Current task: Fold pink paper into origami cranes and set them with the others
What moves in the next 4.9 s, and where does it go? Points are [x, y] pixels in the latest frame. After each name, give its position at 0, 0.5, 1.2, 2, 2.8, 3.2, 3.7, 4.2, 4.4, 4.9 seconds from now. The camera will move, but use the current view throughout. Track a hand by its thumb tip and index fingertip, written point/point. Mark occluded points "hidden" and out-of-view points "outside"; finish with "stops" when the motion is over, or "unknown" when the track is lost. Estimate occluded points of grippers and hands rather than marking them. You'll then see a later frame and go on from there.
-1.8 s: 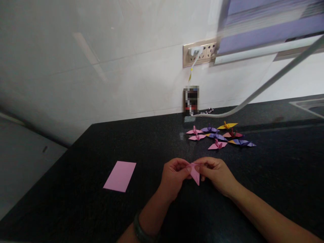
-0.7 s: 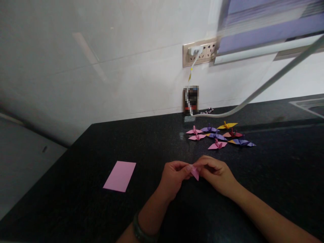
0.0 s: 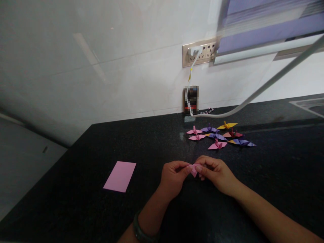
partly folded pink origami paper: [195, 169] [194, 169] [193, 174] [195, 173] [188, 169] [190, 172] [193, 171] [192, 167] stops
left hand: [192, 168]/[194, 168] [193, 168]/[194, 168] [191, 167]/[193, 172] [192, 168]/[195, 172] [186, 160]/[189, 165] [189, 163]/[191, 160] [189, 162]/[194, 168] [190, 165]/[192, 164] stops
right hand: [197, 167]/[195, 172] [196, 167]/[195, 171] [195, 167]/[195, 175] [194, 169]/[197, 175] [194, 170]/[191, 168] [192, 171]/[190, 165] [196, 167]/[199, 169] [195, 165]/[196, 167] stops

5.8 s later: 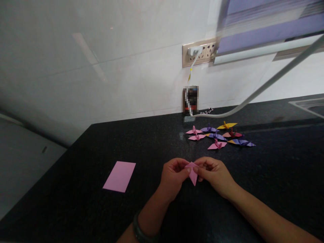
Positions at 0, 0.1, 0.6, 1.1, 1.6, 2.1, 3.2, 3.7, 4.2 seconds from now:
partly folded pink origami paper: [192, 172] [193, 174] [194, 173] [193, 170] [194, 172] [194, 173] [192, 172] [189, 166] [190, 164]
left hand: [192, 169]/[191, 166] [192, 169]/[191, 168] [191, 166]/[194, 170] [192, 168]/[193, 169] [192, 169]/[193, 171] [192, 169]/[193, 172] [187, 165]/[190, 173] [194, 168]/[195, 169] [191, 167]/[192, 170]
right hand: [195, 168]/[193, 167] [195, 168]/[193, 168] [199, 169]/[195, 170] [196, 168]/[195, 171] [196, 169]/[196, 173] [194, 169]/[194, 173] [195, 165]/[193, 170] stops

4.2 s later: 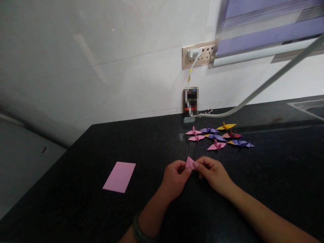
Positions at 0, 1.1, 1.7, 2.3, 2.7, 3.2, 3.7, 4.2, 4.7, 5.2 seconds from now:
partly folded pink origami paper: [190, 164] [189, 168] [189, 165] [189, 168] [189, 164] [188, 163] [188, 166] [190, 167] [195, 169] [197, 168]
left hand: [191, 168]/[191, 170] [183, 160]/[184, 162] [184, 161]/[186, 162] [186, 165]/[186, 156] [192, 172]/[184, 151] [183, 160]/[187, 164] [185, 161]/[188, 162] [185, 161]/[188, 163] [192, 167]/[194, 162] [195, 170]/[196, 173]
right hand: [195, 164]/[195, 170] [192, 170]/[187, 167] [193, 167]/[189, 162] [193, 168]/[190, 165] [195, 163]/[194, 167] [195, 164]/[195, 167] [196, 165]/[191, 165] [197, 165]/[192, 168] [198, 167]/[193, 163] [196, 168]/[194, 160]

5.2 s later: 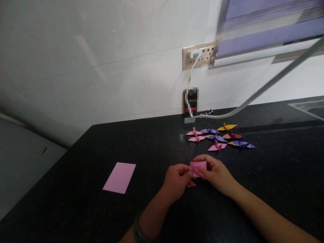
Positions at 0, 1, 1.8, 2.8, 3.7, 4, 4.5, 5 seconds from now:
partly folded pink origami paper: [198, 169] [195, 171] [197, 163] [200, 168] [195, 176] [196, 177] [196, 177] [199, 172]
left hand: [195, 171]/[197, 174] [194, 169]/[195, 167] [193, 167]/[196, 166] [193, 168]/[195, 167] [189, 171]/[195, 175] [190, 171]/[195, 174] [191, 170]/[195, 174] [191, 166]/[195, 170]
right hand: [196, 169]/[194, 161] [194, 167]/[195, 164] [198, 161]/[196, 166] [196, 167]/[196, 164] [199, 170]/[194, 171] [199, 172]/[195, 172] [199, 173]/[194, 173] [201, 165]/[197, 160]

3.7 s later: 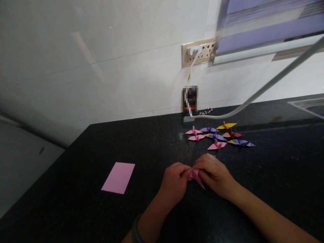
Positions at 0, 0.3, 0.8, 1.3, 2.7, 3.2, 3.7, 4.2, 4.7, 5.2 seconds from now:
partly folded pink origami paper: [195, 176] [196, 177] [196, 177] [199, 172] [202, 177] [187, 164] [188, 165] [190, 162] [190, 165] [190, 165]
left hand: [189, 171]/[195, 175] [190, 171]/[195, 174] [191, 170]/[195, 173] [191, 166]/[195, 170] [200, 170]/[200, 178] [186, 161]/[187, 162] [189, 163]/[186, 156] [195, 166]/[189, 157] [197, 166]/[194, 164] [197, 166]/[196, 164]
right hand: [199, 170]/[194, 171] [199, 172]/[195, 172] [200, 173]/[194, 173] [201, 165]/[197, 160] [200, 164]/[198, 172] [195, 184]/[197, 168] [196, 175]/[194, 168] [197, 164]/[194, 166] [196, 167]/[190, 170] [196, 164]/[191, 168]

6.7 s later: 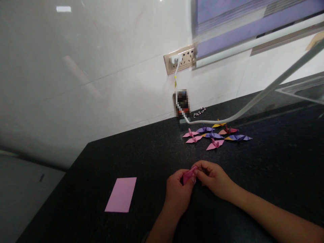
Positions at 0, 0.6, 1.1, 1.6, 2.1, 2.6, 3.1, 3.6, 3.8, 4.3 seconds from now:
left hand: [194, 177]/[195, 174] [195, 179]/[197, 178] [196, 179]/[196, 180] [195, 179]/[196, 178] [195, 179]/[196, 182] stops

